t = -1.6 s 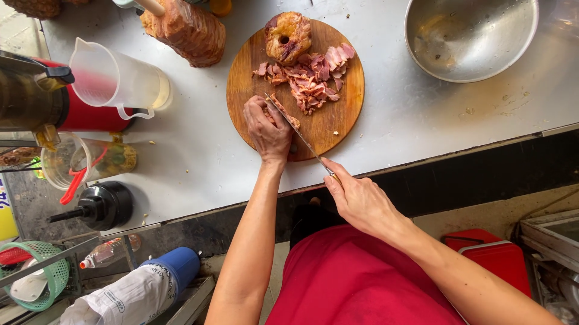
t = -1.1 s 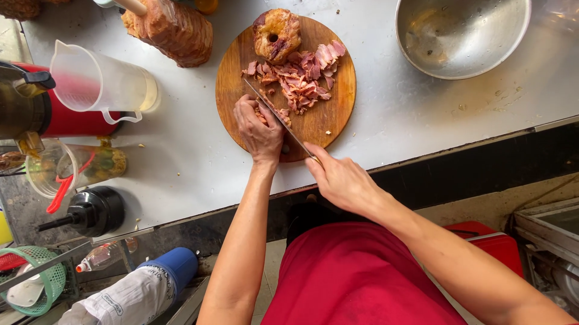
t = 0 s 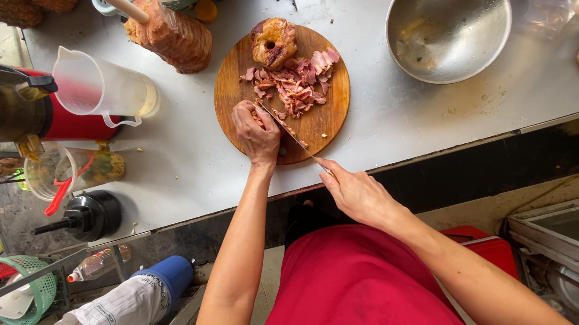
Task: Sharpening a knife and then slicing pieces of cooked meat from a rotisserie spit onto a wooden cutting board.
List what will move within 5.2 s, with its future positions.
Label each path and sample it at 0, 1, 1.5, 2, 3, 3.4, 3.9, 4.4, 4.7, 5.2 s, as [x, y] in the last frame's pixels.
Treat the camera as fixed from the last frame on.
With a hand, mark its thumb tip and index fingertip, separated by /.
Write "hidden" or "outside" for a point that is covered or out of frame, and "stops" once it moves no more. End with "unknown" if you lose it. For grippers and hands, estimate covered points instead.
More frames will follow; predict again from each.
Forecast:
knife with wooden handle: [297, 140] [289, 137] [270, 113] [278, 121] [319, 134] [319, 116] [358, 133] [320, 99] [352, 113] [389, 59]
left hand: [258, 108]/[256, 109] [259, 106]/[253, 105] [260, 106]/[255, 108] [259, 109]/[254, 109] [260, 109]/[256, 110] [310, 124]/[295, 94] [310, 114]/[293, 83] [358, 127]/[351, 93] [304, 73]/[296, 54] [278, 82]/[269, 79]
right hand: [326, 173]/[322, 155] [311, 170]/[308, 151] [296, 151]/[295, 134] [301, 154]/[299, 137] [341, 166]/[338, 150] [347, 155]/[346, 123] [399, 170]/[398, 111] [362, 138]/[367, 66] [383, 148]/[397, 82] [398, 112]/[435, 57]

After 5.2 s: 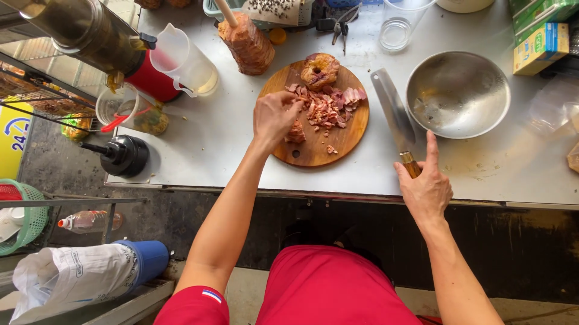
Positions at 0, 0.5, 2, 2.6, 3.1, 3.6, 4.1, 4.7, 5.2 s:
knife with wooden handle: [398, 122] [355, 130] hidden hidden hidden hidden hidden hidden hidden
right hand: [395, 168]/[435, 131] [363, 169]/[375, 155] outside outside outside outside outside outside outside

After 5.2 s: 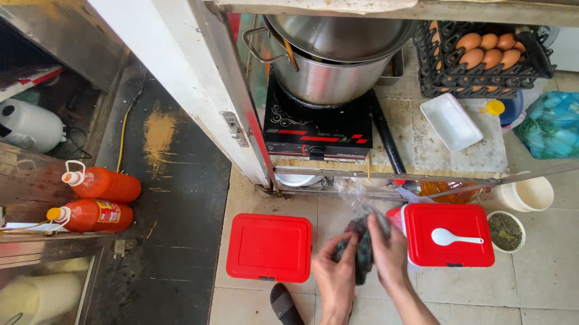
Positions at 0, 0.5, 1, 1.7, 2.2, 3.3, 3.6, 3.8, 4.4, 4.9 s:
dark patterned cloth: [357, 251] [325, 260] outside outside outside outside stops
grey rag: [375, 221] [385, 139] [385, 139] hidden hidden hidden hidden hidden hidden hidden
left hand: [352, 239]/[352, 234] [311, 248]/[309, 232] outside outside outside outside outside outside outside outside
right hand: [374, 215]/[370, 212] [346, 240]/[345, 202] outside outside outside outside outside outside outside outside

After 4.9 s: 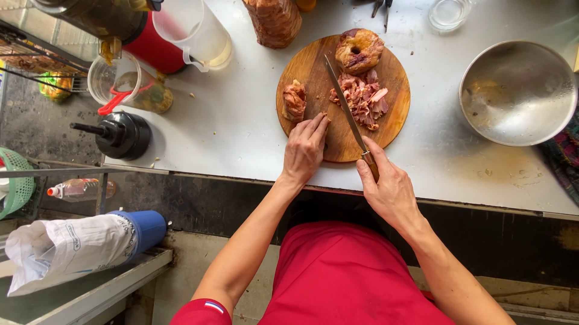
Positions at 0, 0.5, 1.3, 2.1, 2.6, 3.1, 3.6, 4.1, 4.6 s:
knife with wooden handle: [352, 122] [326, 128] [333, 130] [347, 146] [348, 138] [324, 120] [333, 119] [323, 100] [335, 100]
small chunk of roast meat: [294, 100] [294, 100] [294, 100] [294, 100] [306, 108] [302, 104] [304, 102] [303, 100] [301, 99]
left hand: [322, 133]/[325, 117] [317, 132]/[321, 119] [315, 135]/[318, 132] [305, 106]/[301, 96] [312, 102]/[300, 93] [306, 100]/[298, 92] [303, 100]/[298, 95] stops
right hand: [359, 163]/[367, 137] [343, 167]/[345, 142] [345, 173]/[348, 148] [360, 181]/[360, 158] [355, 172]/[358, 150] [330, 163]/[333, 141] [334, 170]/[337, 143] [327, 155]/[332, 132] [334, 154]/[338, 131]

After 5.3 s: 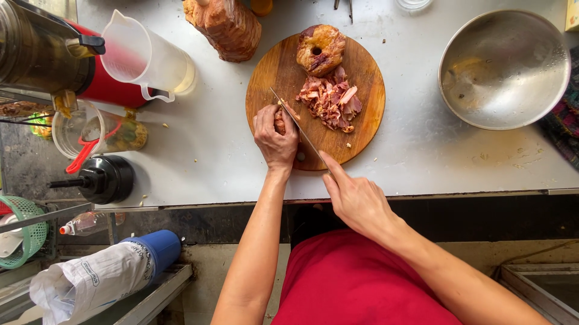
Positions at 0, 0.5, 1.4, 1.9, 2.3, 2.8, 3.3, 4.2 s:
knife with wooden handle: [304, 135] [308, 136] [292, 127] [291, 117] [296, 125] [309, 126] [285, 115] [307, 141]
right hand: [325, 176]/[324, 146] [328, 177]/[326, 149] [319, 172]/[317, 142] [315, 161]/[314, 134] [320, 165]/[317, 138] [331, 172]/[330, 144] [314, 162]/[311, 133] [325, 177]/[322, 149]

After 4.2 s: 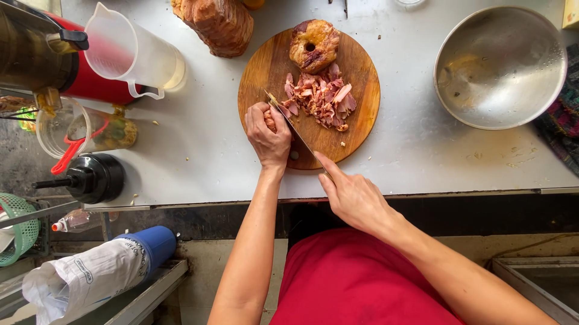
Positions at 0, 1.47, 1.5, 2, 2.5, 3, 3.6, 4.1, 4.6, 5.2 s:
knife with wooden handle: [300, 137] [282, 121] [278, 115] [291, 131] [306, 148] [303, 126] [279, 119] [289, 128] [305, 144] [293, 131]
right hand: [319, 174]/[316, 146] [308, 164]/[305, 135] [306, 162]/[304, 133] [314, 170]/[311, 141] [328, 187]/[325, 158] [325, 172]/[324, 143] [308, 164]/[305, 135] [316, 172]/[311, 141] [326, 183]/[322, 152] [319, 173]/[315, 145]

